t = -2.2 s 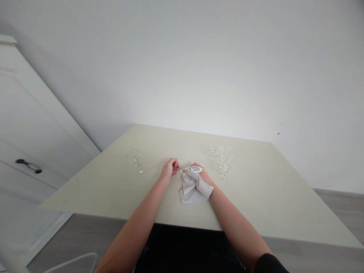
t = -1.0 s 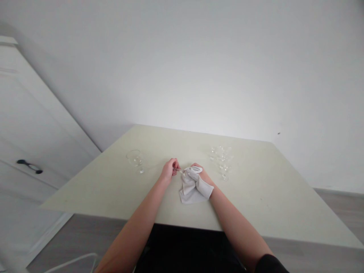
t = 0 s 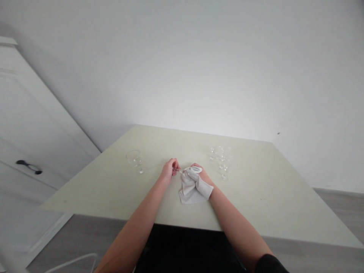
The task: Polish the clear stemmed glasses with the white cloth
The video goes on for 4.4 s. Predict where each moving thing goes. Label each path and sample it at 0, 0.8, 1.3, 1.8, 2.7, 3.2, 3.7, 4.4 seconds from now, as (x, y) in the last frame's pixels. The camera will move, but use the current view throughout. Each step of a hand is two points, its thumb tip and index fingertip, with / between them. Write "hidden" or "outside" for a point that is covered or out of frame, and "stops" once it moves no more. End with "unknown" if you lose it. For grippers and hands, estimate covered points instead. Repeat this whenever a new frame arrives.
white cloth: (194, 187) (194, 187) (195, 188) (194, 186) (191, 183) (190, 178) (191, 174) (186, 183)
clear stemmed glass: (188, 171) (188, 171) (189, 172) (190, 170) (190, 169) (189, 168) (192, 165) (186, 164)
left hand: (177, 161)/(175, 168) (177, 161)/(176, 167) (177, 162)/(176, 166) (178, 160)/(177, 165) (180, 161)/(179, 166) (178, 161)/(177, 166) (188, 166)/(186, 170) (185, 164)/(188, 159)

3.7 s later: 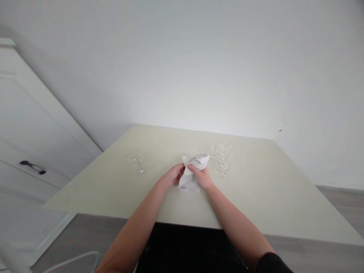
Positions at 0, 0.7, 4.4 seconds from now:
white cloth: (192, 172) (187, 182) hidden
clear stemmed glass: (192, 164) (187, 163) (213, 156)
left hand: (189, 164)/(186, 169) (185, 163)/(188, 157) (203, 161)/(198, 151)
right hand: (188, 166)/(191, 164) (181, 175)/(183, 174) unknown

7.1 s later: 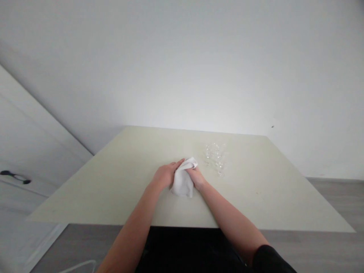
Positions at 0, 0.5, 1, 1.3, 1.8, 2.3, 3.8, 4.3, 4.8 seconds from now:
left hand: (179, 172)/(183, 161) (174, 173)/(173, 172) (169, 163)/(169, 170) (172, 162)/(171, 168) (169, 158)/(170, 167) (171, 162)/(172, 170) (177, 163)/(172, 169) stops
right hand: (182, 166)/(182, 166) (188, 161)/(187, 162) unknown

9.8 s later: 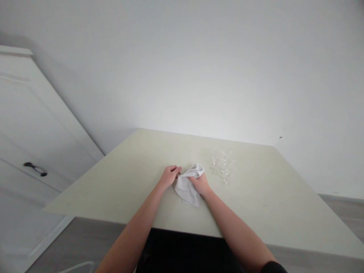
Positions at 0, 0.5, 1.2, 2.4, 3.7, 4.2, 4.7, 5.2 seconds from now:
clear stemmed glass: (188, 172) (187, 174) (187, 178) (187, 180) (189, 172) stops
left hand: (182, 167)/(178, 174) (178, 167)/(175, 175) (175, 163)/(175, 173) stops
right hand: (187, 176)/(188, 175) (191, 170)/(191, 170) (185, 183)/(186, 180) (184, 183)/(185, 182) unknown

